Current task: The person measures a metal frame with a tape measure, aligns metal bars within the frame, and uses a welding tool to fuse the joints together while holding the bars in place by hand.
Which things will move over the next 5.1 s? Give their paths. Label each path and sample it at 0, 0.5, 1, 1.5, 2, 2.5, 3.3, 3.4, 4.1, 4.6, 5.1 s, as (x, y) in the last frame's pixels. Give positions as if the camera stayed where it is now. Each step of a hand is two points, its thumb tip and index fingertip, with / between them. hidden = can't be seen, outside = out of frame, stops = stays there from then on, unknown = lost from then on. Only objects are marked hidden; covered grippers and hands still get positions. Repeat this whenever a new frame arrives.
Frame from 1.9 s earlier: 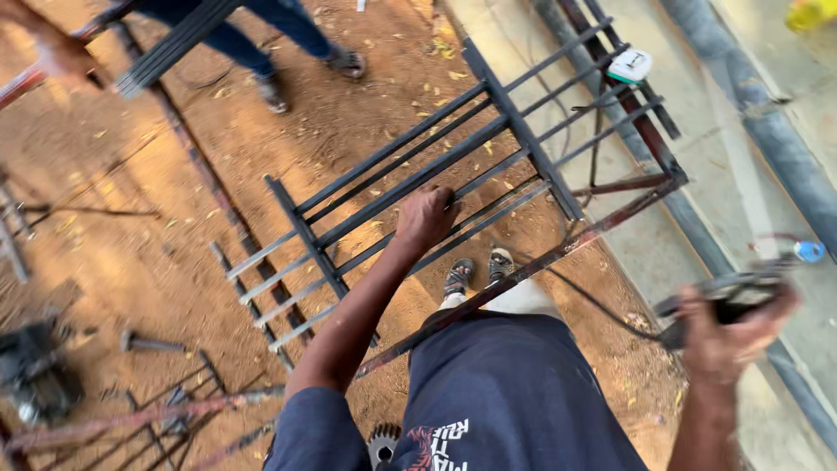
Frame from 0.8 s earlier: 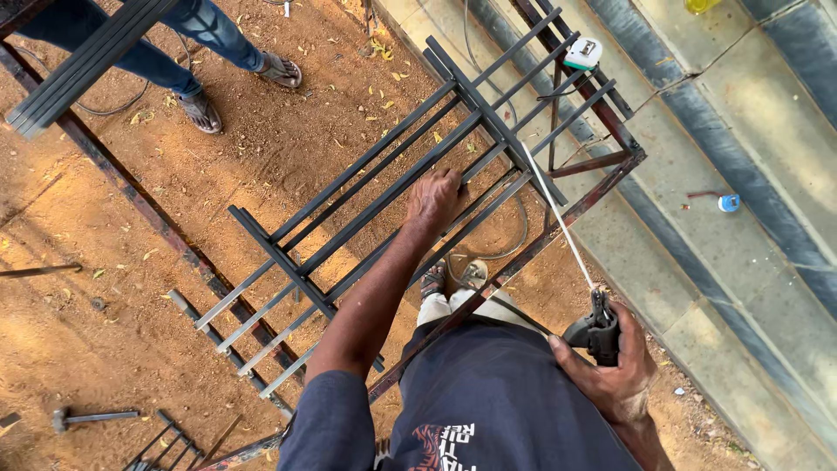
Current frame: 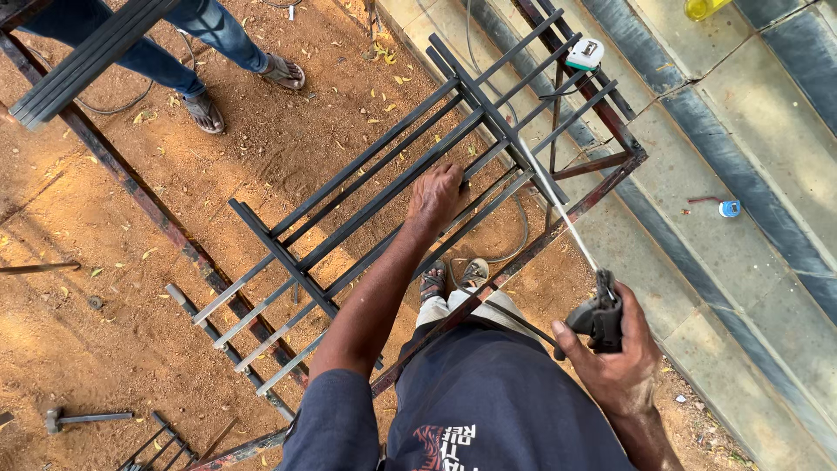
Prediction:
black welding electrode holder with rod: (600, 319) (616, 313) (603, 314) (578, 308) (577, 308) (569, 309) (624, 326) (632, 324) (638, 326) (586, 338) (519, 359)
left hand: (463, 184)/(457, 181) (464, 184)/(458, 182) (462, 181)/(457, 184) (461, 180)/(456, 183) (463, 184)/(459, 183) (467, 185)/(461, 182) (407, 223)/(407, 215) (403, 226)/(402, 221) (396, 212)/(395, 220) (382, 218)/(385, 219) (370, 219)/(376, 224)
right hand: (560, 324)/(601, 281) (573, 317)/(623, 273) (564, 318)/(606, 276) (539, 322)/(587, 270) (537, 323)/(586, 271) (532, 324)/(576, 271) (587, 334)/(625, 289) (595, 332)/(637, 291) (613, 346)/(632, 295) (579, 379)/(569, 310) (508, 400)/(504, 329)

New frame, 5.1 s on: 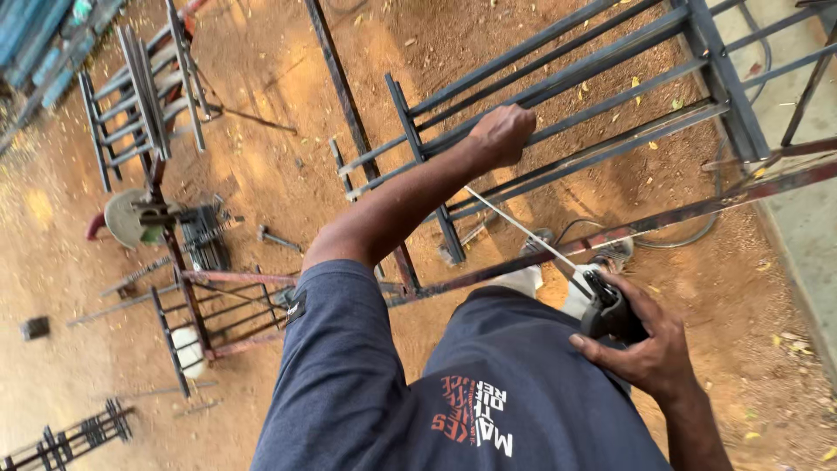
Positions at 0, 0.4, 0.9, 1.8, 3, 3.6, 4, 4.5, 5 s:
black welding electrode holder with rod: (608, 310) (586, 304) (571, 299) (571, 299) outside outside (827, 206) (610, 246) (587, 249)
left hand: (509, 132)/(514, 139) (510, 136)/(524, 135) (516, 135)/(527, 133) (515, 132)/(528, 135) (499, 146)/(502, 152) (527, 130)/(527, 137) (537, 136)/(522, 127) (587, 191)/(545, 156) (581, 193)/(549, 157)
right hand: (575, 344)/(604, 272) (552, 337)/(585, 270) (540, 332)/(567, 268) (542, 333)/(564, 267) outside outside (770, 235)/(831, 171) (590, 277)/(598, 217) (568, 282)/(578, 218)

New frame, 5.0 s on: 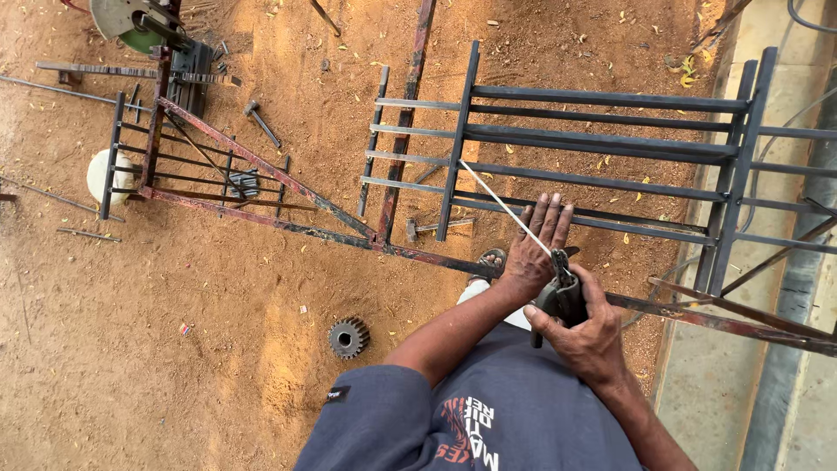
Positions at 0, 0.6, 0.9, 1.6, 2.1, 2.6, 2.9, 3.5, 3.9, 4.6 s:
black welding electrode holder with rod: (560, 296) (551, 294) (553, 294) (555, 294) (580, 294) (708, 375) (709, 383) (697, 368) (697, 363) (695, 361)
left hand: (572, 249)/(568, 205) (580, 250)/(566, 203) (583, 244)/(564, 208) (578, 238)/(564, 204) (582, 242)/(566, 205) (607, 240)/(584, 176) stops
right hand: (530, 313)/(566, 267) (521, 314)/(555, 270) (521, 316)/(551, 271) (521, 319)/(550, 268) (539, 313)/(574, 265) (634, 365)/(717, 354) (635, 368)/(720, 362) (628, 356)/(713, 350) (627, 351)/(708, 346) (624, 350)/(705, 347)

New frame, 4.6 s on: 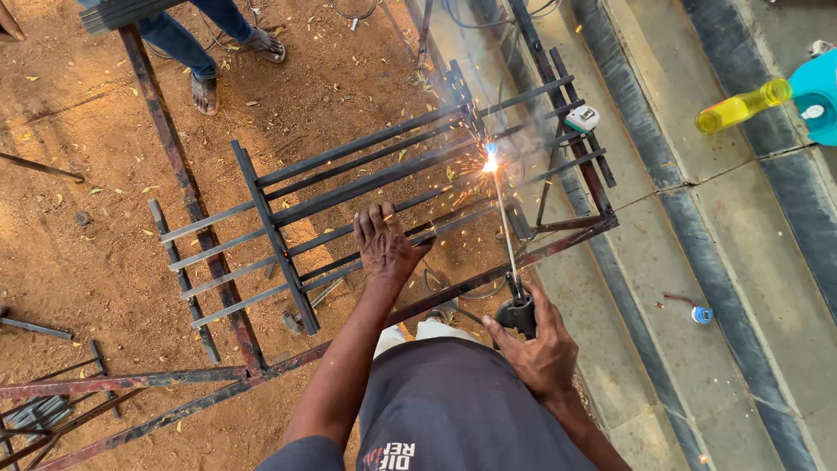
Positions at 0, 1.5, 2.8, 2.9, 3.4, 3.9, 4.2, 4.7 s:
black welding electrode holder with rod: (518, 311) (588, 244) (578, 244) stops
left hand: (434, 246)/(385, 200) (410, 244)/(394, 196) (393, 258)/(363, 218) (383, 231)/(357, 201) (317, 208)/(321, 194) (326, 202)/(327, 197) (321, 206)/(324, 200) (299, 213)/(304, 207)
right hand: (488, 322)/(528, 283) (569, 236)/(623, 243) (460, 200)/(458, 176) (447, 170)/(439, 152) (450, 152)/(446, 149) (447, 152)/(449, 156) (453, 155)/(449, 155) (435, 151)/(435, 155)

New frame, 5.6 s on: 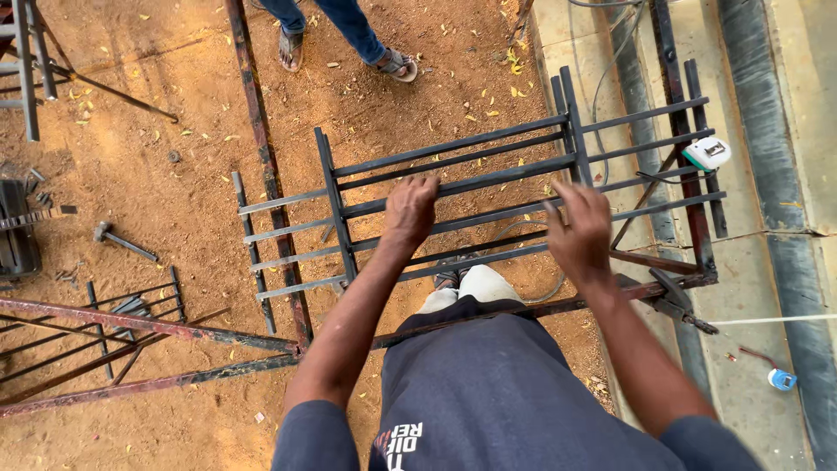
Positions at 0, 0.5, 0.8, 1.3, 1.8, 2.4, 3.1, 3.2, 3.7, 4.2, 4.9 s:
black welding electrode holder with rod: (671, 298) (667, 299) (668, 300) (668, 301) (668, 302) (668, 301) (725, 351) (698, 347) (577, 333) (569, 328) (574, 325)
left hand: (424, 185)/(433, 182) (448, 191)/(439, 187) (457, 186)/(452, 183) (489, 174)/(492, 170) (515, 171)/(507, 173) (521, 169)/(523, 159) (473, 184)/(470, 175) (470, 183)/(472, 171) (473, 178)/(475, 175) (444, 180)/(450, 187) (401, 197)/(406, 190)
right hand: (546, 206)/(556, 186) (640, 293)/(648, 297) (653, 292)/(661, 291) (658, 290)/(670, 288) (657, 289)/(669, 289) (657, 290)/(667, 289) (705, 339)/(760, 333) (664, 344)/(741, 340) (550, 342)/(600, 303) (544, 331)/(588, 293) (545, 332)/(593, 290)

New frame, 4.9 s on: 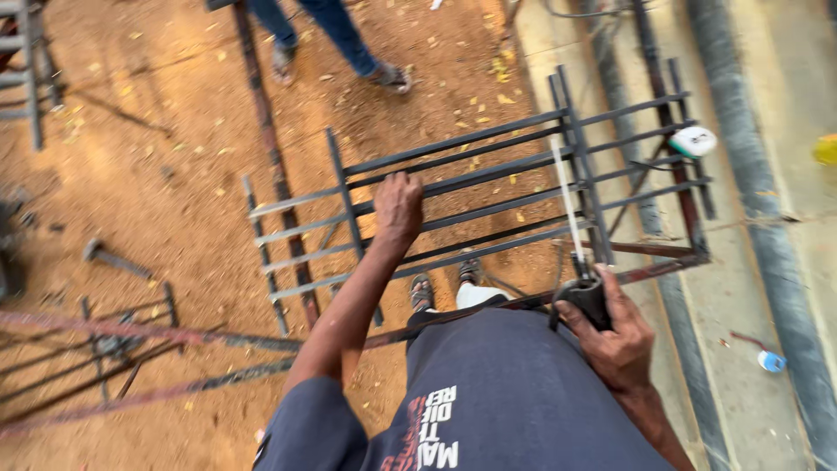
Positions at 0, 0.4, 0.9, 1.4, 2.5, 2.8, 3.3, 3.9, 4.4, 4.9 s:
black welding electrode holder with rod: (587, 298) (594, 297) (585, 291) (581, 290) (576, 292) (576, 292) (598, 291) (507, 273) (487, 267) (477, 262)
left hand: (407, 194)/(412, 187) (447, 185)/(453, 172) (447, 186)/(453, 177) (449, 188)/(454, 178) (451, 190)/(455, 176) (451, 186)/(454, 181) (451, 186)/(452, 180) (449, 182)/(449, 176) (443, 182)/(447, 174) (445, 177)/(448, 169)
right hand: (559, 308)/(601, 265) (573, 304)/(614, 263) (568, 302)/(607, 261) (563, 302)/(601, 261) (561, 304)/(598, 263) (560, 303)/(597, 262) (579, 304)/(614, 265) (483, 312)/(509, 249) (470, 306)/(487, 248) (460, 302)/(476, 244)

